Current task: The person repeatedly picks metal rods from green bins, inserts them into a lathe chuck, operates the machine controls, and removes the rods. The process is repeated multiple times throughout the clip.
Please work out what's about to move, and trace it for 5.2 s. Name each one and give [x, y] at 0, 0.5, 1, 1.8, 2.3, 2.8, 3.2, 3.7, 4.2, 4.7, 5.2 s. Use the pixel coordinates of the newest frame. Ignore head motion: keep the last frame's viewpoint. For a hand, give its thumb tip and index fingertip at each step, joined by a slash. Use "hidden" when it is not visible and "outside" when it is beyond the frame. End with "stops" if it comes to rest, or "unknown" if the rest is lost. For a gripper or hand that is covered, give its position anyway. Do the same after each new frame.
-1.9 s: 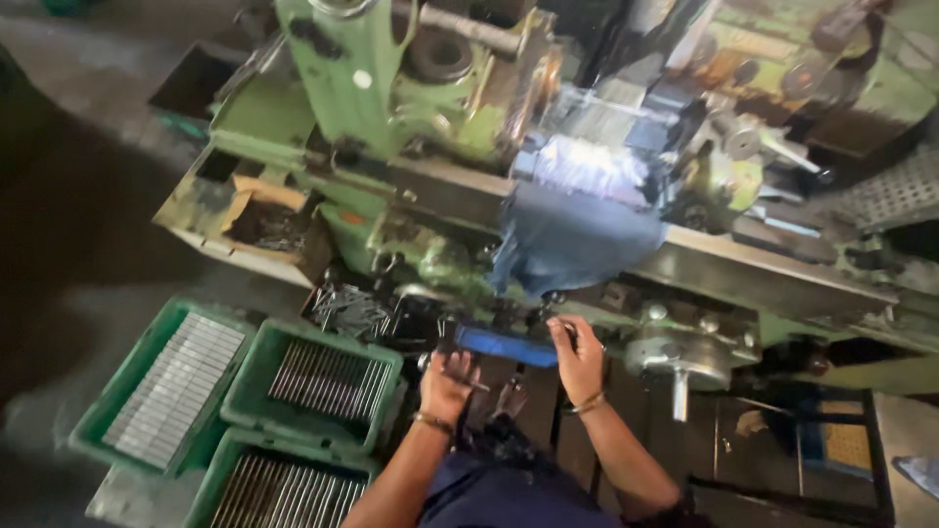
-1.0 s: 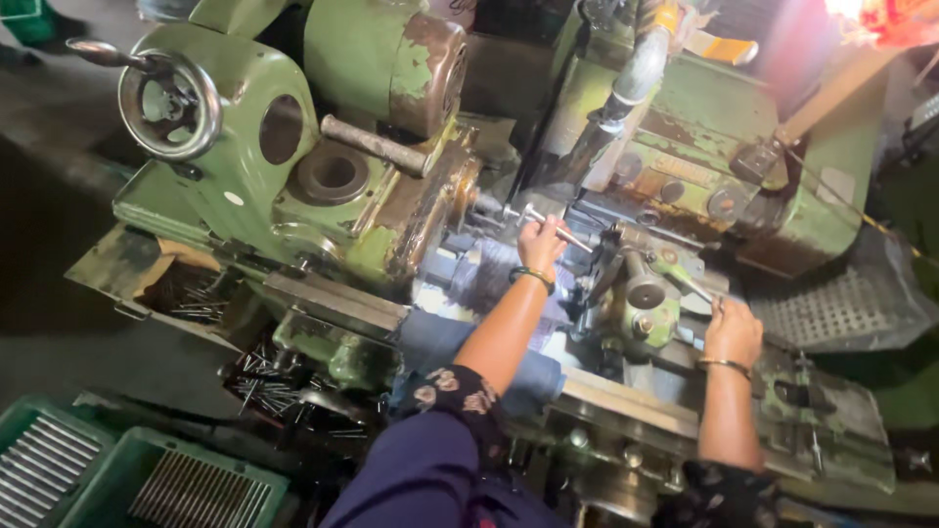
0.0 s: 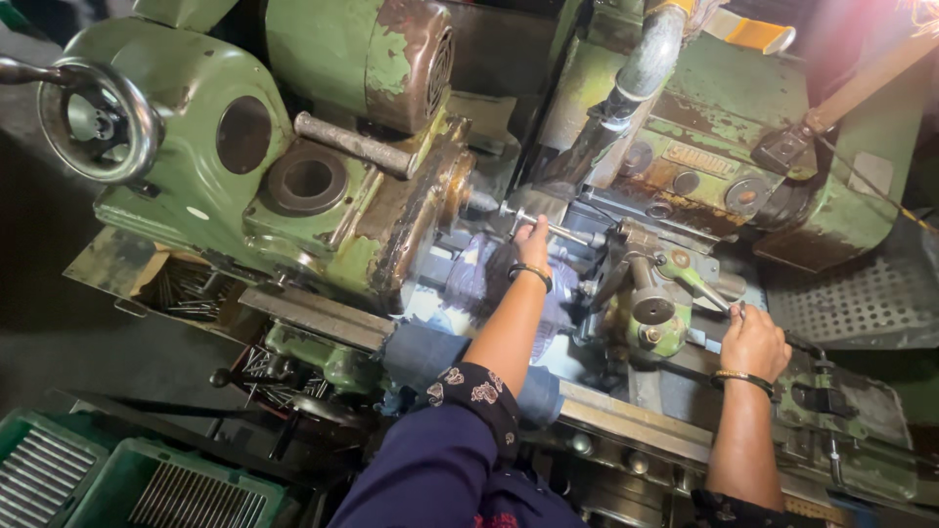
steel rod: [555, 230] [554, 229] [554, 222] [523, 220] [532, 214] [550, 209] [565, 225] [565, 225] [565, 225] hidden hidden
steel rod: hidden hidden hidden [518, 249] [519, 241] [546, 239] [552, 253] [522, 360] [422, 409] [281, 492] [205, 522]
metal drive dog clamp: [521, 217] [519, 216] [520, 208] [501, 212] [504, 205] [517, 201] [526, 214] [526, 214] [526, 214] hidden hidden
metal drive dog clamp: [505, 208] [505, 208] [505, 208] [488, 230] [492, 225] [511, 218] [512, 248] [512, 314] [421, 406] [293, 482] [230, 503]
tailstock lever with black knob: [704, 289] [706, 289] [705, 294] [697, 293] [697, 292] [737, 290] [716, 289] stops
small hex key: hidden hidden hidden hidden hidden hidden hidden hidden hidden [327, 463] [283, 483]
left hand: [542, 215]/[544, 222] [541, 214]/[541, 222] [542, 204]/[544, 210] [524, 206]/[523, 211] [525, 207]/[526, 206] [542, 199]/[539, 198] [548, 221]/[552, 213] [539, 342]/[525, 286] [446, 414]/[432, 401] [309, 482]/[294, 476] [235, 499]/[221, 512]
right hand: [734, 308]/[741, 314] [734, 308]/[742, 311] [733, 310]/[738, 313] [723, 317]/[729, 324] [721, 318]/[730, 328] [791, 327]/[788, 320] [753, 507]/[758, 503] [703, 482]/[708, 478] [555, 452]/[562, 454] [347, 459]/[329, 464] [289, 477]/[281, 487]

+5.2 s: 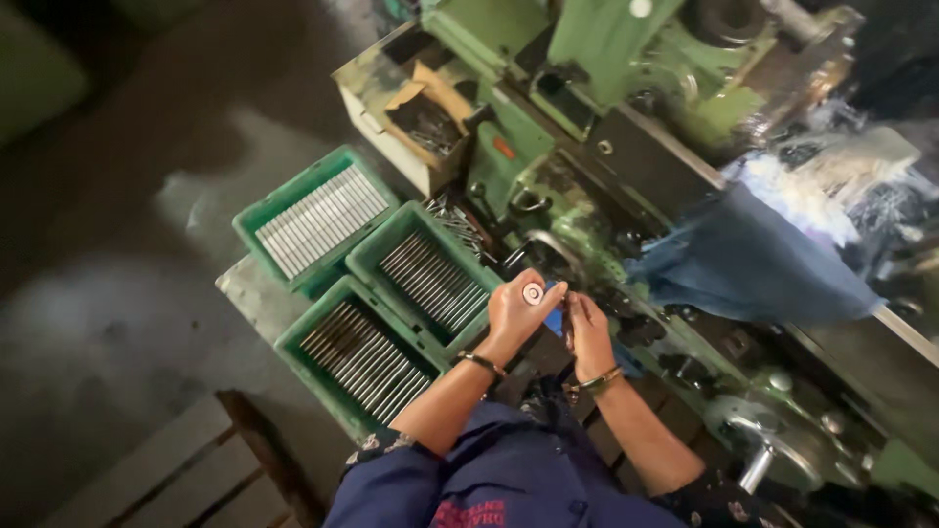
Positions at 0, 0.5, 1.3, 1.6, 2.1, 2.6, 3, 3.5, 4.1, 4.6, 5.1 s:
steel rod: [533, 295] [539, 284] [423, 274] [420, 281] hidden hidden hidden hidden hidden hidden hidden
steel rod: hidden hidden hidden hidden hidden [347, 326] [339, 319] [561, 382] [632, 412] [655, 445] [602, 446]
metal drive dog clamp: [533, 295] [544, 284] [599, 316] [585, 317] [568, 314] [550, 329] [545, 345] [606, 351] [638, 411] [657, 437] [621, 402]
small hex key: [565, 301] [582, 330] [608, 373] [601, 368] [591, 369] [578, 381] hidden hidden hidden hidden [689, 448]
left hand: [563, 288]/[540, 295] [559, 282]/[545, 277] [427, 263]/[426, 261] [422, 266]/[414, 267] [416, 281]/[398, 281] [348, 332]/[346, 330] [359, 312]/[354, 314] [545, 314]/[566, 322] [623, 377]/[650, 406] [667, 433]/[665, 429] [651, 403]/[638, 413]
right hand: [574, 297]/[560, 304] [572, 293]/[567, 292] [621, 327]/[615, 324] [608, 321]/[604, 322] [592, 317]/[587, 318] [575, 331]/[569, 330] [576, 352]/[568, 350] [640, 372]/[627, 363] [665, 437]/[657, 425] [689, 453]/[660, 448] [689, 456]/[690, 450]

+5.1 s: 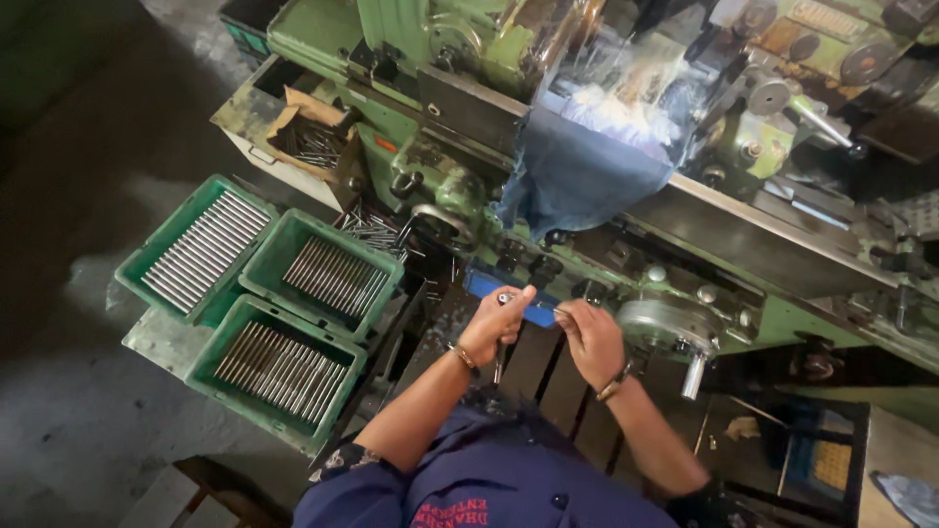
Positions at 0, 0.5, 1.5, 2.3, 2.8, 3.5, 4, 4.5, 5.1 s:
steel rod: [500, 340] [510, 348] [509, 272] [475, 273] [603, 95] [663, 90] [668, 87] [672, 84] [673, 78]
metal drive dog clamp: [505, 298] [513, 304] [511, 270] [449, 250] [589, 73] [636, 77] [639, 74] [642, 72] [645, 65]
small hex key: [559, 311] [547, 307] [545, 271] hidden hidden hidden hidden hidden hidden
left hand: [527, 290]/[522, 303] [540, 306]/[531, 313] [543, 270]/[529, 265] [468, 261]/[466, 252] [614, 85]/[611, 79] [660, 70]/[661, 84] [661, 71]/[660, 83] [662, 69]/[660, 81] [664, 64]/[662, 74]
right hand: [559, 317]/[561, 313] [550, 314]/[555, 306] [549, 271]/[554, 271] [611, 288]/[605, 278] [825, 211]/[824, 202] [840, 138]/[847, 143] stops

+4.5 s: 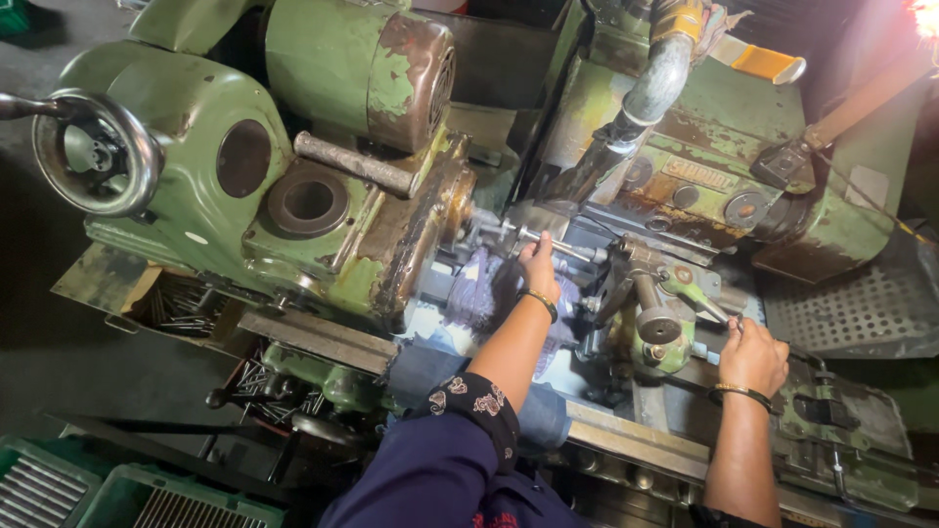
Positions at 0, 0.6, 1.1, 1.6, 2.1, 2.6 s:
steel rod: [558, 246] [558, 242] [543, 236] [532, 237] [537, 232] [542, 227]
metal drive dog clamp: [508, 229] [508, 229] [504, 244] [481, 237] [490, 237] [503, 235]
metal drive dog clamp: [525, 235] [527, 229] [515, 228] [507, 227] [506, 223] [510, 218]
tailstock lever with black knob: [706, 302] [706, 305] [698, 309] [698, 305] [700, 303] [727, 299]
left hand: [545, 233]/[546, 242] [545, 230]/[546, 236] [533, 221]/[535, 228] [524, 224]/[525, 228] [527, 224]/[529, 228] [533, 216]/[531, 218]
right hand: [731, 322]/[740, 325] [730, 325]/[739, 323] [721, 333]/[727, 340] [725, 329]/[732, 333] [723, 329]/[730, 341] [756, 321]/[759, 313]

